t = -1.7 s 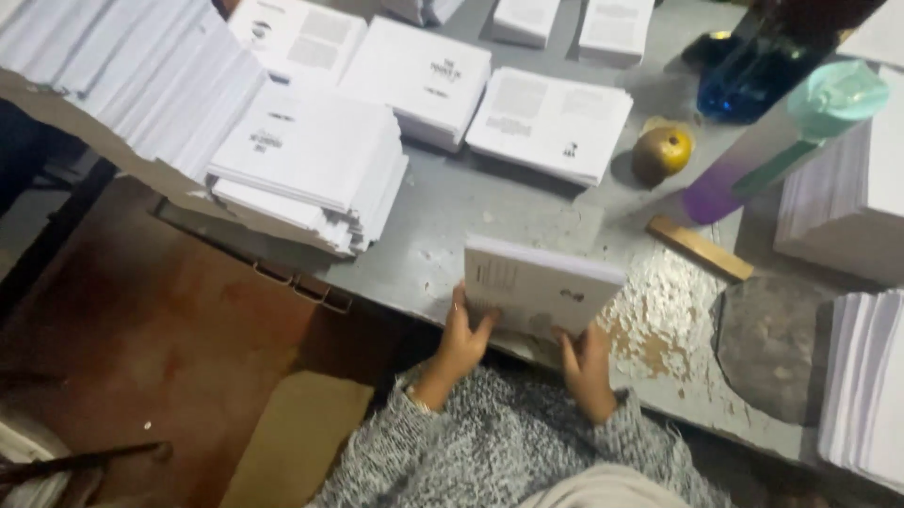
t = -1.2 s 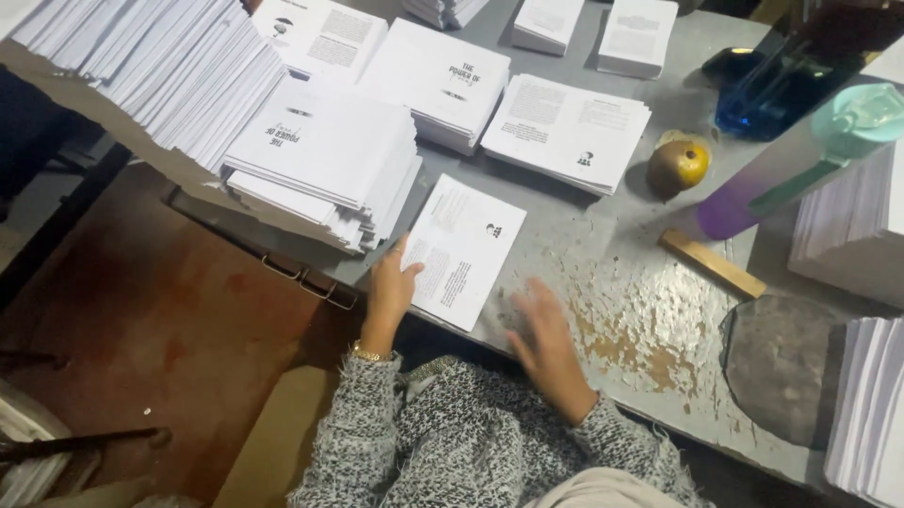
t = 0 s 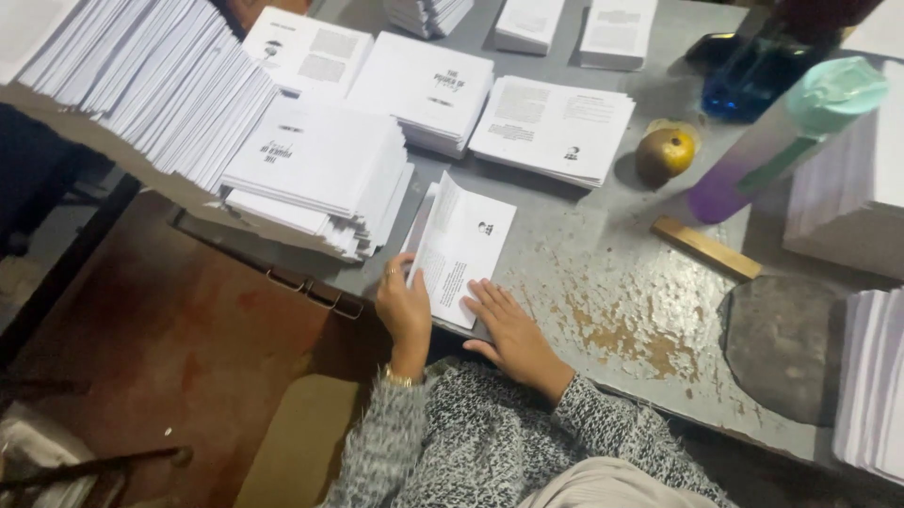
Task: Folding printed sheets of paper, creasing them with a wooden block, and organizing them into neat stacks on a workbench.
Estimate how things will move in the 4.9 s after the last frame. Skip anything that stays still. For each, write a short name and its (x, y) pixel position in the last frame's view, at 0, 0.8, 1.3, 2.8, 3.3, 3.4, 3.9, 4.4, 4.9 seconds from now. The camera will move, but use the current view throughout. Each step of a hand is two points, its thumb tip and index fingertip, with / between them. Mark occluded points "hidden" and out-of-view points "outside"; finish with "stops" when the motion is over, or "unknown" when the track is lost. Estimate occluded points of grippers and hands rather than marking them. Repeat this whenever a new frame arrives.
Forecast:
printed sheets with text and people icon: (463, 251) (601, 318) (594, 319) (609, 326) (602, 330) (592, 332) (575, 334) (592, 346) (598, 348)
left hand: (423, 273)/(413, 258) (577, 299)/(563, 244) (560, 257)/(555, 250) (616, 339)/(615, 321) (555, 351)/(551, 337) (553, 336)/(553, 321) (549, 331)/(535, 320) (546, 335)/(537, 328) (541, 351)/(529, 337)
right hand: (466, 346)/(465, 300) (607, 397)/(613, 363) (601, 404)/(611, 346) (655, 363)/(650, 333) (656, 363)/(648, 336) (644, 372)/(638, 341) (621, 401)/(594, 357) (623, 365)/(641, 343) (651, 364)/(653, 344)

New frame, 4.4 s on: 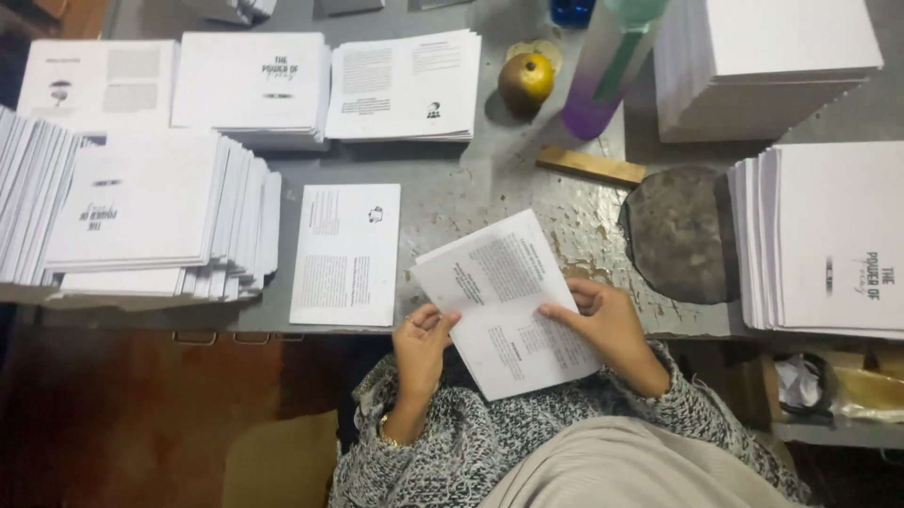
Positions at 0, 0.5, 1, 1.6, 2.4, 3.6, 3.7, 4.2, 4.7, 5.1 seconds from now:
printed sheets with text and people icon: (506, 303) (510, 304) (515, 322) (510, 332) (518, 288) (503, 251) stops
left hand: (461, 307)/(452, 302) (464, 322)/(450, 311) (457, 332)/(449, 329) (458, 335)/(450, 333) (478, 294)/(453, 283) (459, 244)/(423, 207) (460, 244)/(436, 205) (535, 267)/(539, 254) (534, 270)/(539, 254) (533, 270)/(535, 239)
right hand: (535, 315)/(549, 285) (555, 308)/(555, 285) (580, 328)/(575, 324) (583, 344)/(583, 348) (586, 288)/(584, 279) (546, 256)/(548, 248) (547, 255)/(551, 247) (550, 250)/(554, 243) (550, 244)/(551, 241) (575, 182)/(583, 160)

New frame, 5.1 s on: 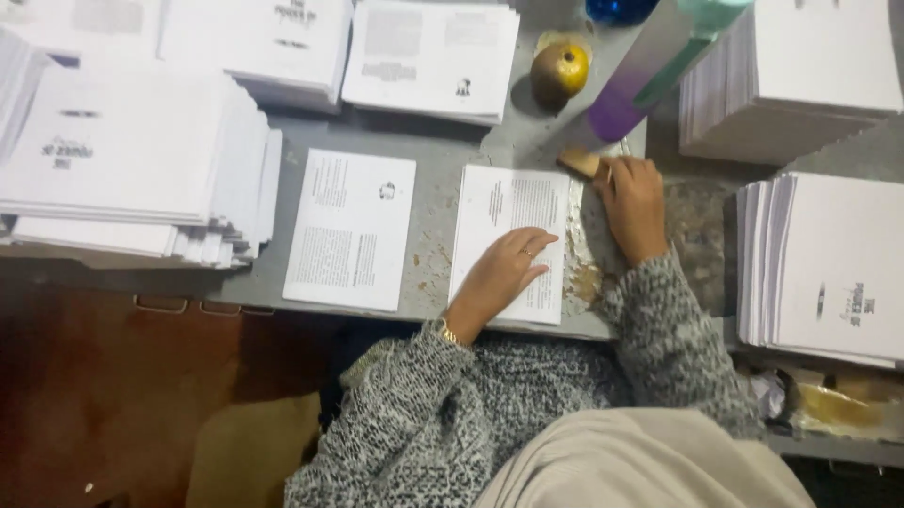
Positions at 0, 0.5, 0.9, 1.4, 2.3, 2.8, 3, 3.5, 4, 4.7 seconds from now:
wooden block: (596, 169) (583, 256) (587, 310) (588, 179) (626, 178) stops
printed sheet with round icon: (350, 230) (350, 230) (350, 230) (350, 230) (350, 230) (401, 231) (514, 259) (531, 233) (507, 243) hidden
printed sheet with dark picture: hidden hidden hidden hidden hidden (350, 244) (350, 244) (350, 244) (350, 244) (519, 263)
left hand: (547, 268)/(553, 237) (543, 268)/(539, 209) (544, 268)/(542, 213) (545, 268)/(540, 210) (352, 274)/(288, 261) (387, 274)/(390, 265) (527, 326)/(548, 315) (520, 334)/(512, 292) (349, 281)/(288, 273) (536, 339)/(545, 336)
right hand: (594, 184)/(606, 163) (595, 268)/(575, 245) (594, 324)/(574, 303) (591, 187)/(585, 167) (511, 255)/(533, 214) (524, 267)/(518, 242) (541, 286)/(532, 287) (577, 265)/(581, 235) (501, 289)/(509, 245) (540, 298)/(526, 277)

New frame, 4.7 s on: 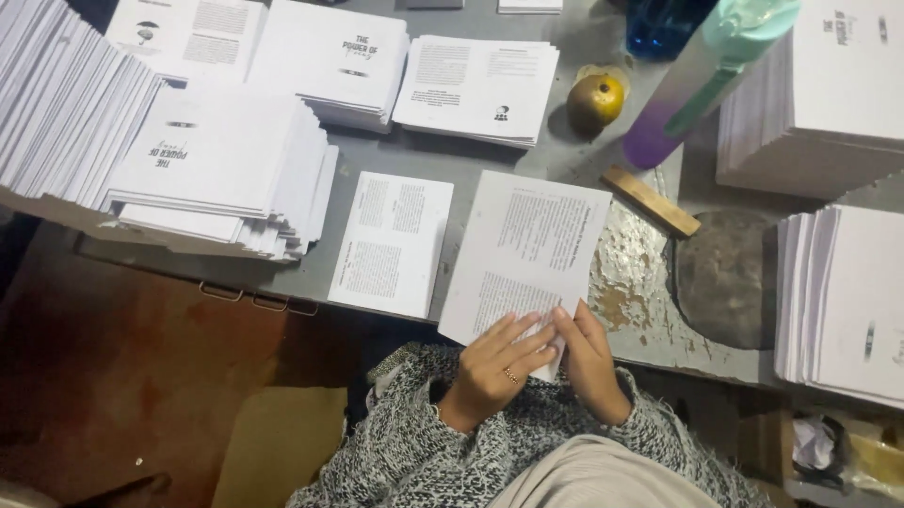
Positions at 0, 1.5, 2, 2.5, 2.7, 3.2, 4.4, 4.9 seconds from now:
printed sheets with umbrella picture: (391, 244) (507, 277) (521, 275) (528, 270) (530, 269) (558, 272) (536, 269) (528, 275)
left hand: (546, 350)/(554, 346) (544, 356)/(548, 351) (521, 315)/(521, 298) (504, 255)/(480, 205) (501, 249)/(482, 207) (536, 257)/(539, 229) (506, 288)/(497, 252) (481, 271)/(440, 228)
right hand: (554, 311)/(543, 292) (546, 307)/(538, 313) (560, 293)/(591, 249) (541, 357)/(540, 310) (539, 358)/(540, 310) (538, 359)/(562, 296) (573, 325)/(551, 301) (572, 327)/(547, 304)

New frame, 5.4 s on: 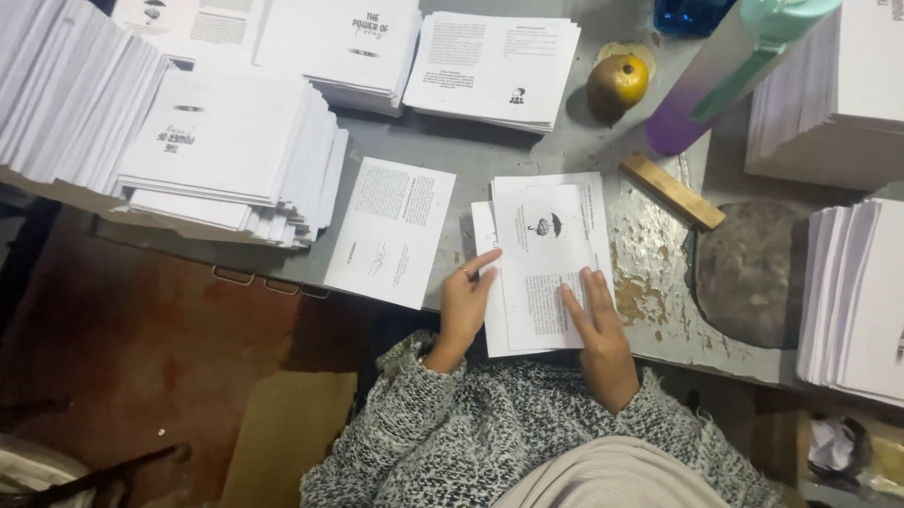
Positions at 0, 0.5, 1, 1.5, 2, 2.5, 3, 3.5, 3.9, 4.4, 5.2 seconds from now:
wooden block: (672, 190) (672, 190) (672, 190) (672, 190) (672, 190) (672, 190) (672, 190) (672, 190) (672, 190) (672, 190) (654, 187)
printed sheets with umbrella picture: (540, 272) (537, 281) (539, 283) (549, 288) (543, 301) (547, 306) (550, 303) (536, 267) (534, 253) stops
left hand: (496, 271)/(499, 251) (493, 269)/(490, 261) (512, 284)/(498, 271) (509, 291)/(495, 277) (487, 301)/(478, 290) (492, 303)/(480, 308) (497, 304)/(484, 310) (515, 271)/(490, 257) (499, 240)/(482, 233) (495, 240)/(464, 201) (573, 280)/(585, 261)
right hand: (589, 320)/(563, 290) (574, 327)/(544, 296) (582, 297)/(603, 270) (600, 299)/(610, 285) (630, 320)/(628, 305) (640, 332)/(637, 316) (643, 325)/(634, 312) (606, 271)/(604, 264) (590, 253)/(590, 249) (587, 254)/(589, 247) (670, 197)/(676, 184)

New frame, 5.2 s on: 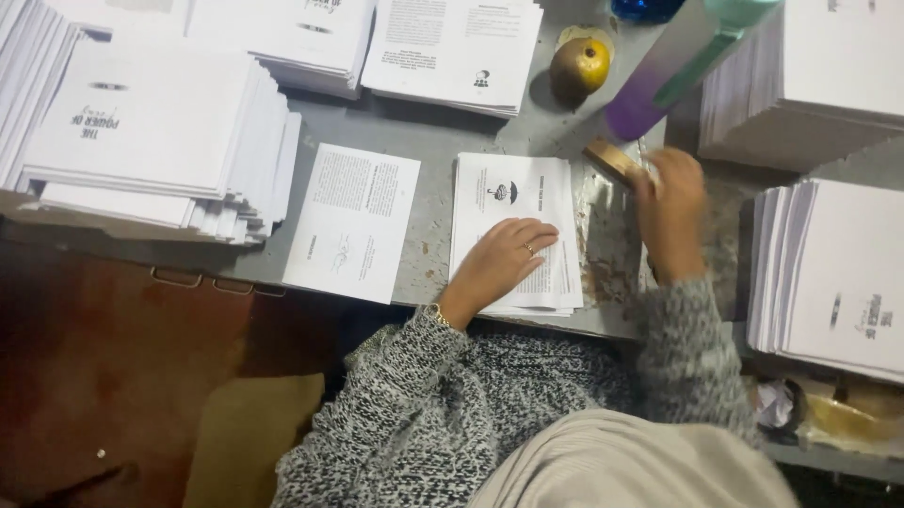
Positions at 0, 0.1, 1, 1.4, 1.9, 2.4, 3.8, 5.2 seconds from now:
wooden block: (621, 167) (612, 162) (596, 324) (602, 212) (619, 187) stops
printed sheets with umbrella picture: (511, 233) (513, 233) (515, 240) (513, 240) (517, 240) (503, 309) (533, 228) (533, 228)
printed title sheet with signature: (352, 223) (352, 223) (352, 223) (352, 223) (352, 223) (352, 223) (371, 229) (487, 246)
left hand: (545, 261)/(556, 241) (547, 266)/(559, 241) (548, 275)/(536, 199) (550, 274)/(536, 198) (541, 254)/(545, 210) (457, 324)/(451, 337) (345, 274)/(319, 266) (492, 191)/(479, 166)
right hand: (637, 176)/(643, 163) (611, 172)/(626, 145) (599, 333)/(577, 312) (580, 214)/(572, 194) (561, 212)/(582, 183) (531, 322)/(553, 271) (557, 282)/(549, 267) (528, 307)/(556, 261)

